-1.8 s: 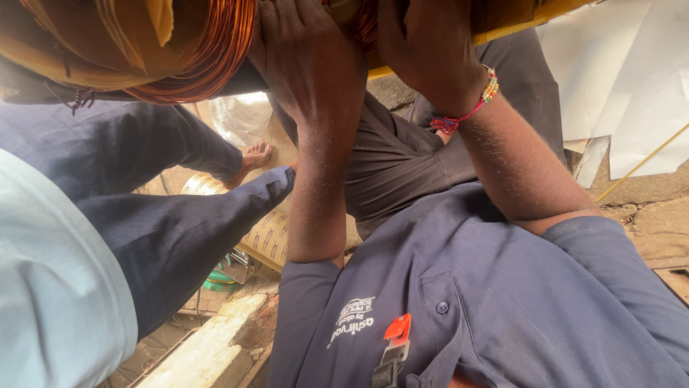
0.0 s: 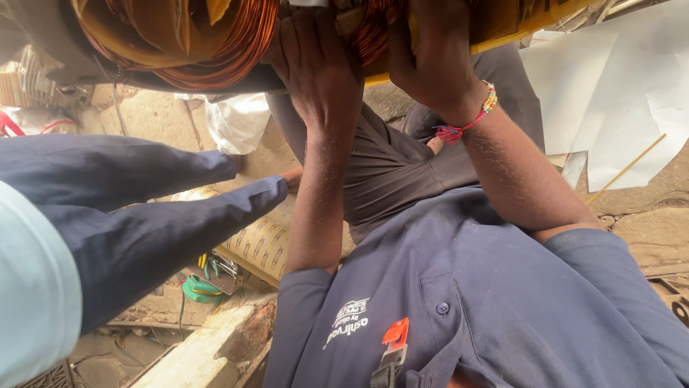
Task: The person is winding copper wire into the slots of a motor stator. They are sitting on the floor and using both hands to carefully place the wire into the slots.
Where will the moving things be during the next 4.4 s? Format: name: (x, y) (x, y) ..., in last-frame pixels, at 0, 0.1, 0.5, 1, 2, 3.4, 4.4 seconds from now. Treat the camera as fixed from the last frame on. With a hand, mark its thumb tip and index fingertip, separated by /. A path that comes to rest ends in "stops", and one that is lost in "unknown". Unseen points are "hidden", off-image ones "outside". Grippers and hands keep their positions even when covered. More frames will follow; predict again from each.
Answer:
left hand: (345, 36)/(321, 4) (344, 31)/outside (344, 25)/(321, 8) (344, 27)/(323, 5) (344, 25)/(328, 9) (349, 31)/(335, 18) (342, 33)/(329, 17)

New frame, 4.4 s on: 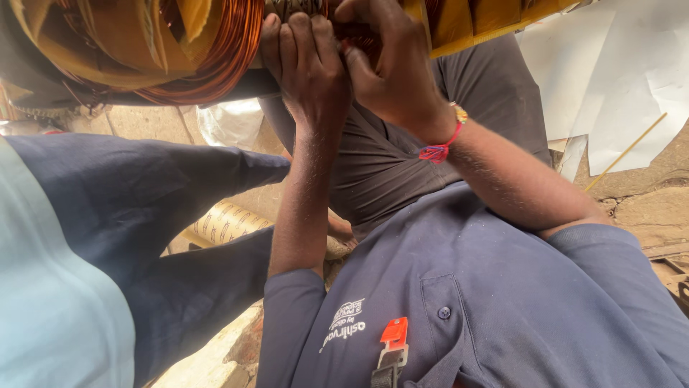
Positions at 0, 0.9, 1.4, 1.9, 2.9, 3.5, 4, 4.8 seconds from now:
copper wire coil: (356, 41) (348, 42) (348, 42) (348, 42) (343, 41) (340, 44) (346, 47) (293, 50)
left hand: (330, 32)/(316, 17) (320, 20)/(305, 9) (345, 47)/(328, 41) (320, 30)/(309, 11) (332, 31)/(311, 4) (330, 44)/(311, 14) (323, 42)/(312, 12) (298, 45)/(182, 91)
right hand: (354, 41)/(349, 14) (347, 48)/(335, 8) (363, 54)/(362, 45) (358, 45)/(348, 13) (361, 41)/(346, 21) (349, 58)/(331, 25) (352, 58)/(326, 20) (342, 69)/(315, 15)

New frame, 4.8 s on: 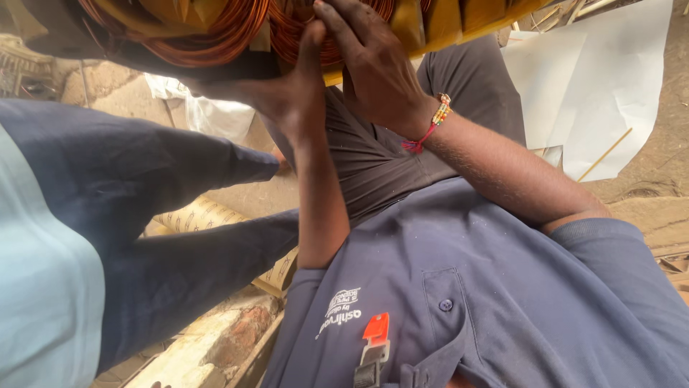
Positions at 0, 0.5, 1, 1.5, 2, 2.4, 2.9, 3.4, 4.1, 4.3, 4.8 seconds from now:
copper wire coil: (299, 39) (291, 39) (301, 37) (311, 36) (306, 51) (296, 32) (298, 14) (300, 11) (293, 6) (300, 7) (342, 17)
left hand: (305, 33)/(181, 74) (300, 23)/(189, 82) (302, 28)/(210, 74) (296, 23)/(190, 54) (334, 67)/(303, 56) (373, 63)/(329, 30) (388, 54)/(330, 14) (376, 51)/(341, 15) (387, 58)/(336, 6) (372, 50)/(338, 11) (338, 38)/(329, 9)
right hand: (346, 61)/(324, 4) (327, 64)/(319, 12) (346, 75)/(332, 17) (341, 77)/(336, 15) (331, 84)/(328, 34) (334, 86)/(324, 33) (336, 78)/(327, 24) (339, 69)/(333, 17) (348, 61)/(339, 16) (345, 63)/(342, 14) (363, 67)/(352, 17)

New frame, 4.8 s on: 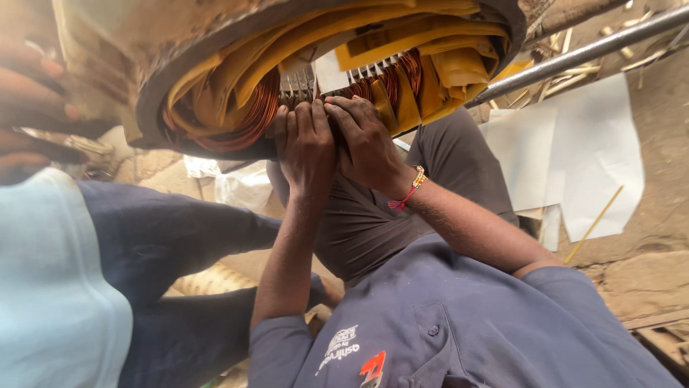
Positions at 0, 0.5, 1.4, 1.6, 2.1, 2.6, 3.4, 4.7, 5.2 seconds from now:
copper wire coil: (322, 103) (316, 101) (312, 105) (310, 101) (315, 104) (318, 108) hidden (335, 124) (329, 130)
right hand: (338, 137)/(327, 103) (335, 135)/(323, 105) (330, 136)/(316, 110) (330, 135)/(316, 110) (332, 135)/(317, 111) (335, 135)/(319, 106) (332, 132)/(318, 107) (348, 127)/(345, 113) (358, 125)/(357, 113)

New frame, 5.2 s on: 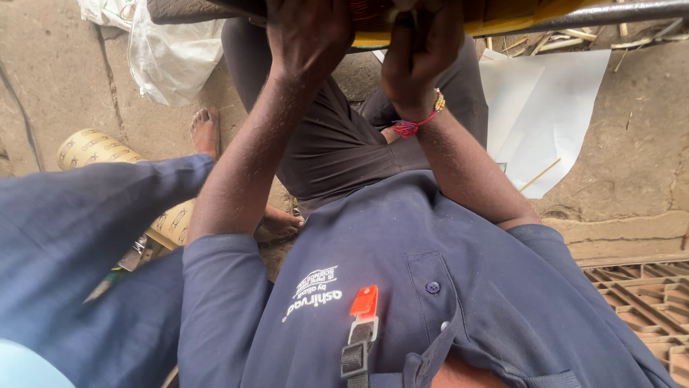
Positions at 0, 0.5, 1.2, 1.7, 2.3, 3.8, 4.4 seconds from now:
copper wire coil: (367, 13) hidden hidden hidden outside (399, 51) (364, 22)
right hand: (407, 19)/outside (365, 39)/outside (360, 47)/outside (364, 46)/outside (364, 37)/outside (405, 74)/(405, 36) (369, 90)/(376, 18)

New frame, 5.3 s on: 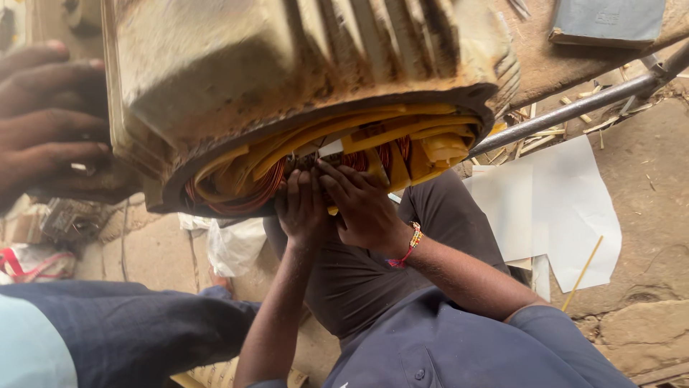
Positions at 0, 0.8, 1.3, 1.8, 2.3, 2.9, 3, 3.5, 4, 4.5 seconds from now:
left hand: (319, 182)/(311, 167) (316, 183)/(307, 169) (321, 184)/(304, 164) (329, 186)/(304, 162) (330, 187)/(305, 158) (328, 183)/(307, 157) (328, 181)/(307, 156) (329, 178)/(309, 156) (334, 179)/(311, 156) (327, 176)/(314, 158)
right hand: (337, 213)/(321, 174) (335, 213)/(315, 177) (334, 207)/(316, 172) (338, 204)/(322, 170) (340, 204)/(325, 177) (338, 203)/(325, 174) (339, 202)/(326, 174) (339, 202)/(327, 173) (339, 199)/(328, 173) (340, 199)/(325, 160)

